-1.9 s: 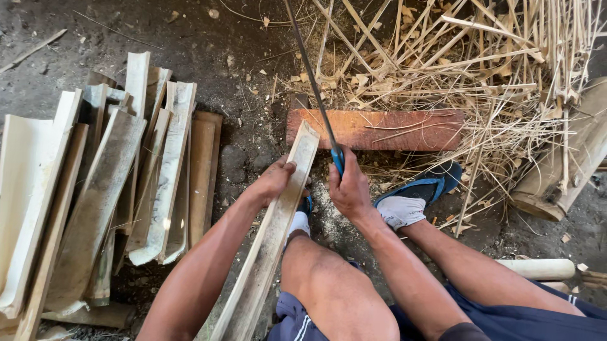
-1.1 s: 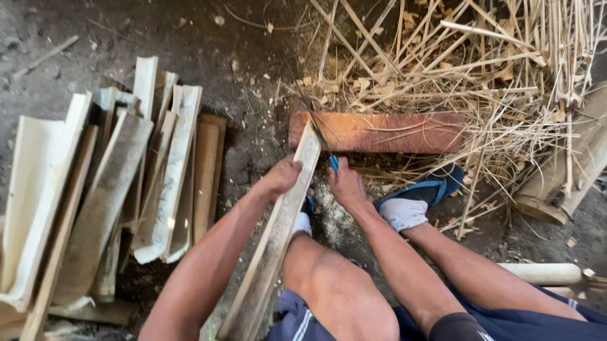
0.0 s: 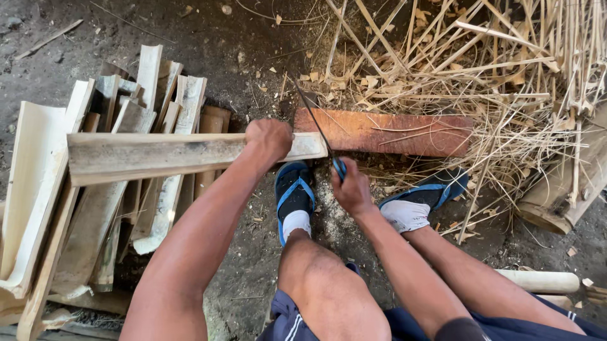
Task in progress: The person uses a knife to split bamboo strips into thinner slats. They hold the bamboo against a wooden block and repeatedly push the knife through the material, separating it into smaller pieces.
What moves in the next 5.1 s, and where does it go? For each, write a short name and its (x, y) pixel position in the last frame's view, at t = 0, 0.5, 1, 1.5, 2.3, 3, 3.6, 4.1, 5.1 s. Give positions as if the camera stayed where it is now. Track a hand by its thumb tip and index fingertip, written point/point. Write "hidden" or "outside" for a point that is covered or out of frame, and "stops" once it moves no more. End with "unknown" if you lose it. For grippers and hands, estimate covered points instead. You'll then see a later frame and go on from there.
machete with blue handle: (317, 125) (315, 126) (327, 116) (339, 98) (339, 94) (334, 95) (327, 111) stops
split bamboo slat with trimmed ends: (197, 153) (199, 152) (264, 185) (295, 199) (296, 198) (294, 198) (289, 200) (281, 197) (232, 146)
left hand: (284, 137)/(279, 143) (286, 132)/(280, 143) (282, 181)/(291, 157) (309, 191)/(305, 159) (308, 191)/(306, 159) (306, 189)/(306, 159) (303, 193)/(304, 162) (294, 191)/(297, 160) (271, 145)/(298, 130)
right hand: (334, 169)/(341, 159) (331, 164)/(339, 155) (336, 172)/(340, 172) (337, 165)/(341, 163) (335, 161)/(343, 160) (344, 160)/(352, 157) (345, 161)/(354, 158) (349, 168)/(351, 166) (350, 157)/(356, 150)

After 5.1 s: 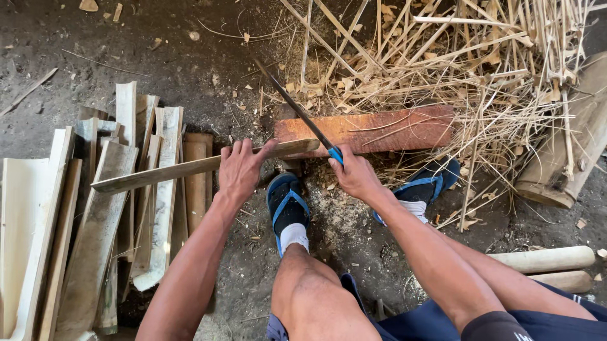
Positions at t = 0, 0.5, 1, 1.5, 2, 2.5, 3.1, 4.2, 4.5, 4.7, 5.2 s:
machete with blue handle: (300, 112) (299, 127) (293, 113) (299, 115) (300, 113) (299, 115) (306, 124) (311, 115) (310, 125) (316, 132) (310, 120)
split bamboo slat with trimmed ends: (209, 165) (200, 168) (206, 174) (210, 178) (212, 186) (240, 203) (270, 196) (253, 186) (254, 183) (261, 174) (187, 81)
left hand: (249, 158)/(275, 139) (243, 158)/(271, 140) (245, 164)/(272, 142) (248, 164)/(274, 142) (253, 169)/(274, 147) (272, 184)/(264, 148) (277, 188)/(276, 168) (282, 182)/(253, 149) (265, 206)/(237, 175) (262, 201)/(240, 178) (270, 126)/(253, 86)
right hand: (331, 160)/(337, 151) (329, 160)/(338, 154) (329, 154)/(340, 151) (328, 153)/(336, 157) (324, 155)/(333, 154) (320, 163)/(329, 161) (322, 173)/(328, 169) (318, 169)/(325, 168) (322, 176)/(330, 176) (323, 176)/(329, 173) (328, 174)/(332, 169)

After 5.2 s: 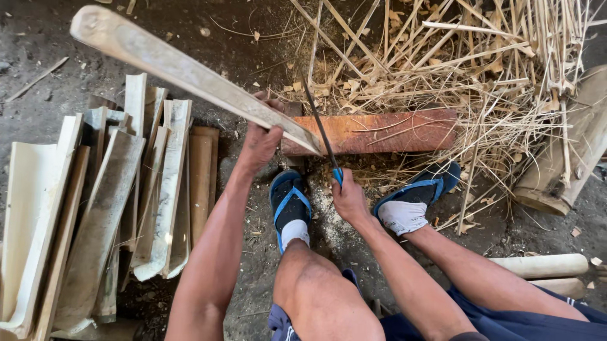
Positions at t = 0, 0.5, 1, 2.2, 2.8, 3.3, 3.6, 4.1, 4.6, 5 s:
machete with blue handle: (320, 125) (307, 116) (304, 109) (316, 89) (313, 81) (308, 91) (309, 123) (298, 105) (302, 117) (300, 104)
split bamboo slat with trimmed ends: (204, 83) (192, 98) (192, 106) (233, 205) (241, 211) (241, 207) (194, 177) (189, 128) (193, 119) (193, 127)
left hand: (281, 129)/(266, 91) (281, 139)/(269, 108) (279, 143)/(269, 111) (299, 156)/(277, 137) (299, 156)/(279, 140) (300, 154)/(279, 139) (281, 148)/(253, 130) (259, 128)/(239, 124) (260, 122)/(247, 122) (256, 127)/(248, 123)
right hand: (334, 179)/(339, 174) (326, 172)/(331, 170) (325, 167)/(331, 161) (328, 160)/(335, 149) (324, 156)/(332, 147) (322, 157)/(332, 155) (326, 170)/(332, 165) (329, 159)/(336, 152) (332, 157)/(341, 151) (333, 154)/(342, 151)

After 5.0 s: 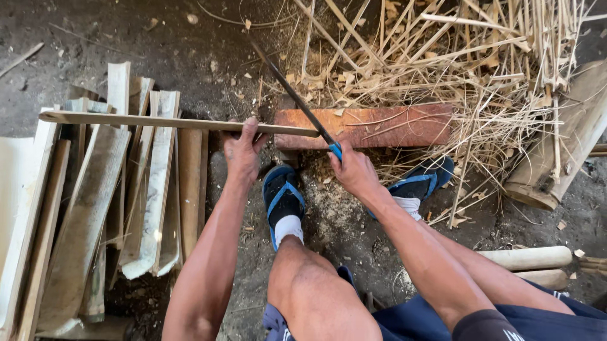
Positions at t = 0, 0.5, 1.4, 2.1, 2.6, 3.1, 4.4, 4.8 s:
machete with blue handle: (299, 102) (307, 100) (308, 112) (329, 103) (329, 99) (330, 87) (308, 105) (304, 113)
split bamboo slat with trimmed ends: (185, 124) (190, 132) (225, 172) (229, 176) (272, 200) (279, 203) (274, 205) (258, 207)
left hand: (253, 125)/(243, 120) (254, 127)/(245, 128) (254, 151)/(260, 155) (263, 178)/(268, 147) (292, 186)/(284, 165) (294, 190)/(287, 166) (289, 193)/(284, 169) (282, 199)/(277, 169)
right hand: (332, 155)/(341, 151) (336, 152)/(342, 150) (326, 157)/(335, 149) (331, 164)/(338, 165) (326, 160)/(333, 159) (324, 159)/(332, 154) (325, 155)/(333, 150) (331, 163)/(339, 159)

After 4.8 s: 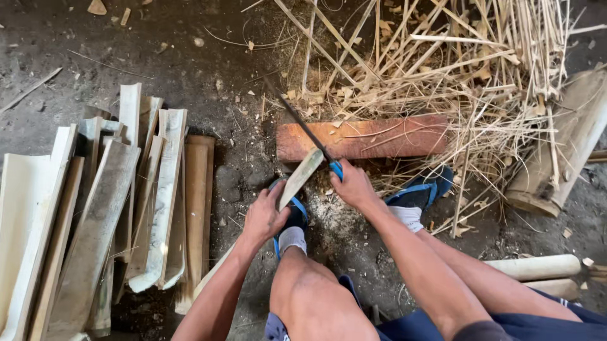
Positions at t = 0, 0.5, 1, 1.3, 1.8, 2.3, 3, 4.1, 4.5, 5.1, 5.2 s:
machete with blue handle: (305, 128) (313, 139) (315, 140) (300, 104) (299, 96) (296, 104) (316, 155) (299, 192) stops
split bamboo slat with trimmed ends: (263, 218) (255, 215) (275, 211) (276, 209) (277, 208) (275, 211) (311, 163) outside outside outside outside
left hand: (286, 210)/(281, 181) (289, 209)/(279, 173) (284, 196)/(282, 179) (283, 198)/(283, 185) (285, 199)/(284, 185) (282, 199)/(282, 188) (313, 176)/(285, 131) outside outside outside outside
right hand: (333, 174)/(340, 170) (325, 188)/(329, 187) (327, 189)/(331, 181) (314, 175)/(320, 166) (312, 165)/(319, 158) (311, 171)/(319, 167) (328, 205)/(333, 187) outside outside outside outside

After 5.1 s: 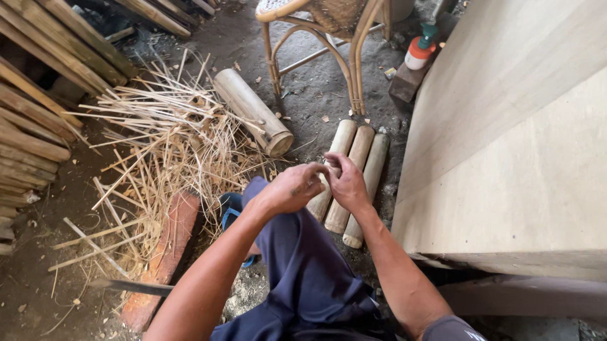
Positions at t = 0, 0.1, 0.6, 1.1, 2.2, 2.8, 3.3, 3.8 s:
machete with blue handle: (147, 288) (147, 288) (147, 288) (147, 288) (141, 249) (93, 252) outside outside
split bamboo piece with speckled inside: outside outside outside outside (21, 334) (39, 276) (60, 287) (68, 280)
left hand: (322, 187)/(326, 171) (299, 183)/(302, 167) (91, 270)/(89, 255) outside outside (2, 304)/outside (17, 324)/outside (30, 316)/outside
right hand: (326, 168)/(328, 154) (307, 165)/(302, 152) (99, 265)/(96, 250) outside (154, 274)/(154, 258) (121, 272)/(115, 253) outside outside

